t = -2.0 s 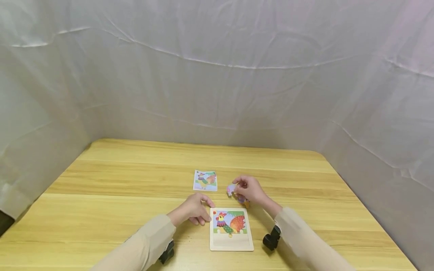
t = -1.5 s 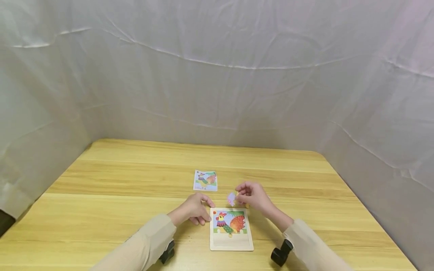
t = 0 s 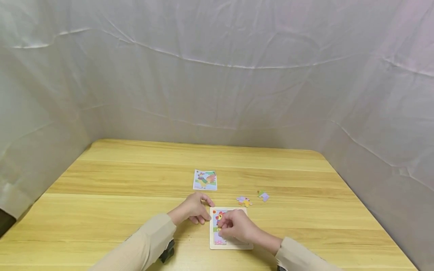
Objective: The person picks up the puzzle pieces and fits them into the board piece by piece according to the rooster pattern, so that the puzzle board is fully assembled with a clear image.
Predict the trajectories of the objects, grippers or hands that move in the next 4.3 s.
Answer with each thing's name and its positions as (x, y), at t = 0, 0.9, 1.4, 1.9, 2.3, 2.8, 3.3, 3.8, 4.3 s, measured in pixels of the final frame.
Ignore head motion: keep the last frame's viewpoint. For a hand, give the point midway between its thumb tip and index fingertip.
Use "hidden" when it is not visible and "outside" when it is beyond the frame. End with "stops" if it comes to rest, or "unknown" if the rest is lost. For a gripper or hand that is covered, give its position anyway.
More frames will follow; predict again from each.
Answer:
right hand: (220, 231) (220, 237) (219, 238) (229, 219) (245, 202) (245, 199) (244, 200) (249, 200) unknown

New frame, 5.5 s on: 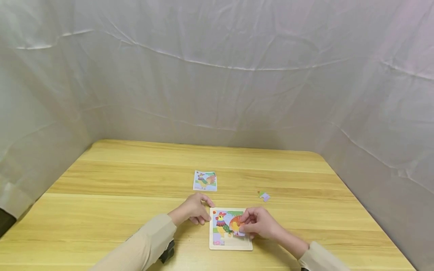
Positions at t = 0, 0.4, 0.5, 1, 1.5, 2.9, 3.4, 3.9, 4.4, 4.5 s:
yellow and lilac puzzle piece: (238, 229) (233, 235) (231, 236) (230, 237) stops
right hand: (241, 227) (237, 234) (236, 235) (233, 237) (229, 237) (258, 199) (269, 194) stops

